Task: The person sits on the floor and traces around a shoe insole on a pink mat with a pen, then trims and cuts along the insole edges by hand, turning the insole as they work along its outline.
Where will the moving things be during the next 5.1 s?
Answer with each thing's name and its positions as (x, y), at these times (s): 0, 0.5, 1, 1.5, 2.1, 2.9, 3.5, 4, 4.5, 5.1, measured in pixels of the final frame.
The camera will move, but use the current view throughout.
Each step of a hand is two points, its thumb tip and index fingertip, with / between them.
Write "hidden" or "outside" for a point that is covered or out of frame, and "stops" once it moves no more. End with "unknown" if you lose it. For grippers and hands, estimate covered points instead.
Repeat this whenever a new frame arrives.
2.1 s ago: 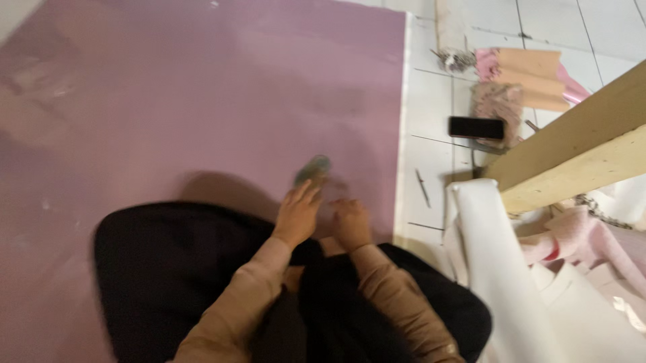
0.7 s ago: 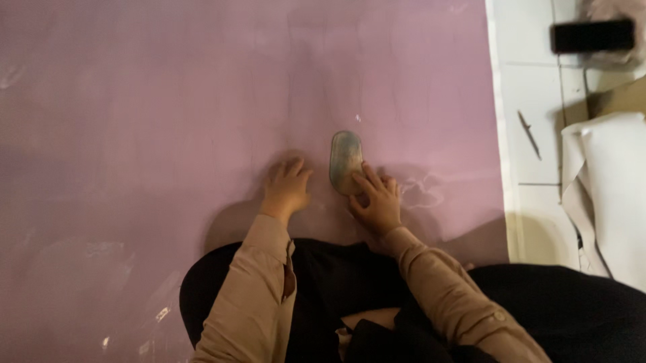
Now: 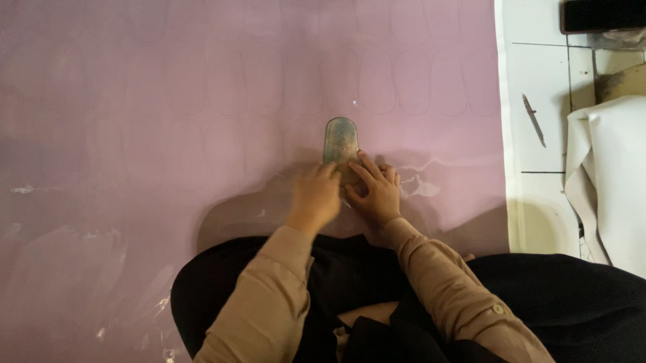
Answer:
grey-green oval insole template: (341, 149) (341, 147) (335, 148) (339, 147) (338, 142) (407, 182) (392, 151) (388, 148) (387, 145) (380, 137)
left hand: (331, 191)/(335, 174) (359, 213)/(353, 182) (360, 218)/(350, 187) (340, 160)/(340, 164) (359, 179)/(348, 166) (391, 230)/(393, 207) (379, 218)/(376, 210) (375, 211)/(373, 202) (382, 196)/(384, 172) (396, 186)/(388, 161)
right hand: (346, 188)/(350, 162) (352, 165)/(346, 166) (336, 102)/(334, 111) (355, 173)/(353, 173) (350, 103)/(348, 106) (408, 163)/(412, 138) (380, 184)/(384, 157) (380, 184)/(383, 157) (383, 181)/(384, 155) (373, 154)/(369, 159)

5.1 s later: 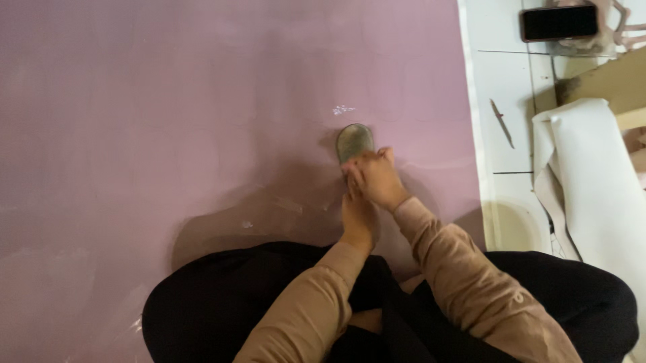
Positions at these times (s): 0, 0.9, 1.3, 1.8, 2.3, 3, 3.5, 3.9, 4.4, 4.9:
grey-green oval insole template: (354, 148) (354, 151) (354, 155) (411, 187) (406, 154) (391, 157) (390, 156) (388, 149) (384, 152) (378, 143)
left hand: (374, 196)/(365, 171) (346, 184)/(362, 165) (342, 184)/(355, 161) (393, 230)/(406, 213) (375, 193)/(375, 176) (346, 181)/(345, 166) (370, 187)/(372, 171) (397, 187)/(401, 156) (397, 201)/(398, 165) (401, 196)/(401, 196)
right hand: (349, 165)/(346, 171) (354, 172)/(353, 174) (369, 166)/(367, 175) (409, 193)/(425, 156) (416, 173)/(416, 168) (395, 195)/(396, 162) (394, 193)/(397, 161) (397, 192)/(402, 161) (421, 151)/(415, 149) (379, 140)/(375, 140)

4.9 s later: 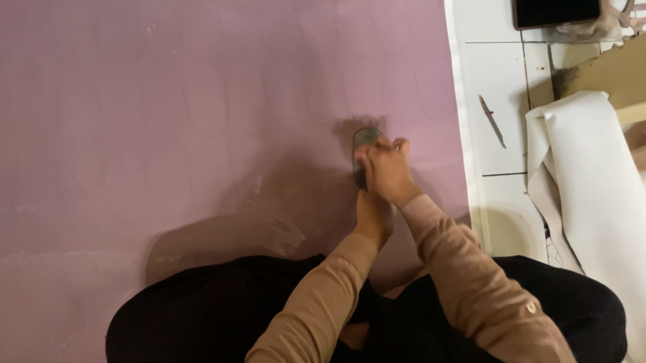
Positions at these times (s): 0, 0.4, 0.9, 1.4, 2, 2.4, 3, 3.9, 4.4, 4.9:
grey-green oval insole template: (364, 151) (370, 155) (371, 161) stops
left hand: (389, 206)/(390, 205) (382, 203)/(383, 169) (358, 181)/(375, 157) (372, 196)/(375, 176) (365, 196)/(362, 170) (364, 197)/(363, 169) (365, 198)/(364, 171) (365, 194)/(363, 175) (344, 183)/(361, 173) (365, 193)/(363, 174)
right hand: (359, 153)/(356, 153) (390, 125)/(389, 132) (378, 180)/(381, 184) (386, 185)/(387, 149) (385, 198)/(384, 152) (385, 197)/(384, 151) (384, 198)/(385, 153) (397, 166)/(394, 164) (370, 186)/(364, 184) (381, 135)/(377, 135)

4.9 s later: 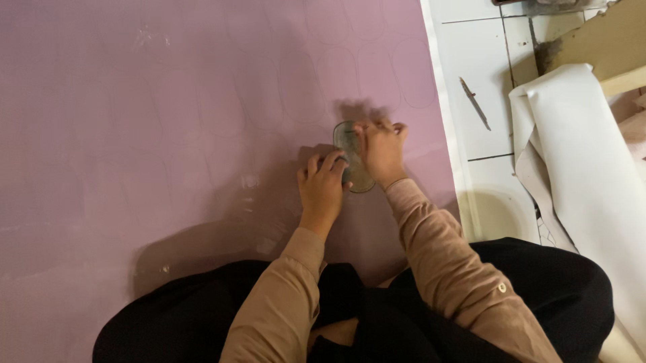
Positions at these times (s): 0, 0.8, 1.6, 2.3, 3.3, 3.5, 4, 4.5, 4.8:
grey-green oval insole template: (350, 155) (399, 145) (388, 151) (387, 144) (388, 143) (386, 142) (387, 145) (408, 157) (431, 155)
left hand: (347, 185)/(343, 166) (337, 181)/(334, 164) (345, 190)/(341, 171) (403, 197)/(402, 169) (407, 209)/(400, 172) (398, 195)/(399, 175) (372, 176)/(391, 145) (404, 215)/(408, 182) (401, 210)/(401, 173)
right hand: (357, 126)/(354, 126) (411, 176)/(407, 165) (400, 191)/(396, 156) (403, 180)/(397, 152) (406, 99)/(405, 103) (413, 156)/(416, 156) (406, 157)/(402, 162) (425, 152)/(425, 131) (450, 139)/(455, 131)

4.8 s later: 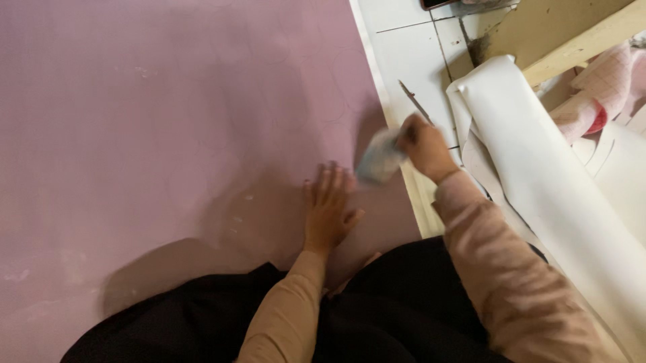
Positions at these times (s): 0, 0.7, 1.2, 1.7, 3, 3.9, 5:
grey-green oval insole template: (381, 157) (376, 150) (375, 150) (374, 147) (376, 148) (368, 143) (373, 150)
thin pen: (382, 155) (398, 166) (397, 165) hidden hidden hidden hidden
left hand: (360, 213)/(353, 177) (351, 207)/(343, 179) (350, 205)/(343, 179) (386, 208)/(382, 176) (383, 213)/(382, 176) (398, 202)/(395, 206) (369, 200)/(379, 171)
right hand: (395, 141)/(399, 133) (391, 187)/(381, 158) (391, 184)/(380, 157) (395, 154)/(394, 140) (394, 180)/(388, 144) (369, 161)/(365, 160) (386, 175)/(385, 173)

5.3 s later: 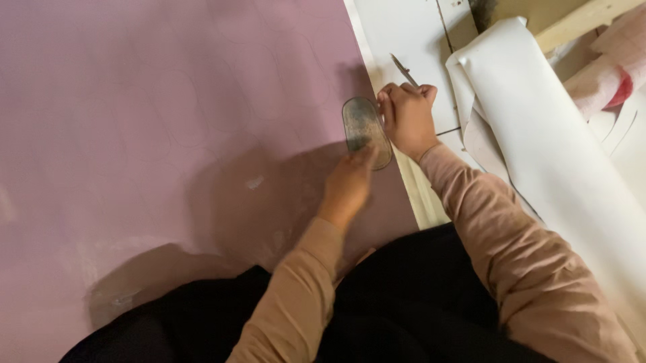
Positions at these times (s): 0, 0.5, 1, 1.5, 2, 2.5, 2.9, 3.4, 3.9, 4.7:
grey-green oval insole template: (365, 132) (360, 136) (280, 197) (268, 201) (282, 199) (285, 221) (285, 221) (249, 221) (255, 264) (227, 268)
left hand: (363, 177)/(373, 146) (374, 195)/(377, 165) (282, 222)/(279, 202) (300, 244)/(259, 194) (297, 224)/(261, 178) (240, 291)/(200, 263) (188, 333)/(160, 306) (223, 272)/(213, 245) (217, 282)/(210, 257) (190, 286)/(184, 260)
right hand: (376, 96)/(375, 106) (374, 89)/(372, 96) (280, 221)/(286, 169) (272, 226)/(281, 167) (287, 207)/(291, 175) (308, 299)/(303, 277) (318, 274)/(314, 253) (272, 243)/(264, 215) (255, 259)/(235, 208) (259, 290)/(242, 261)

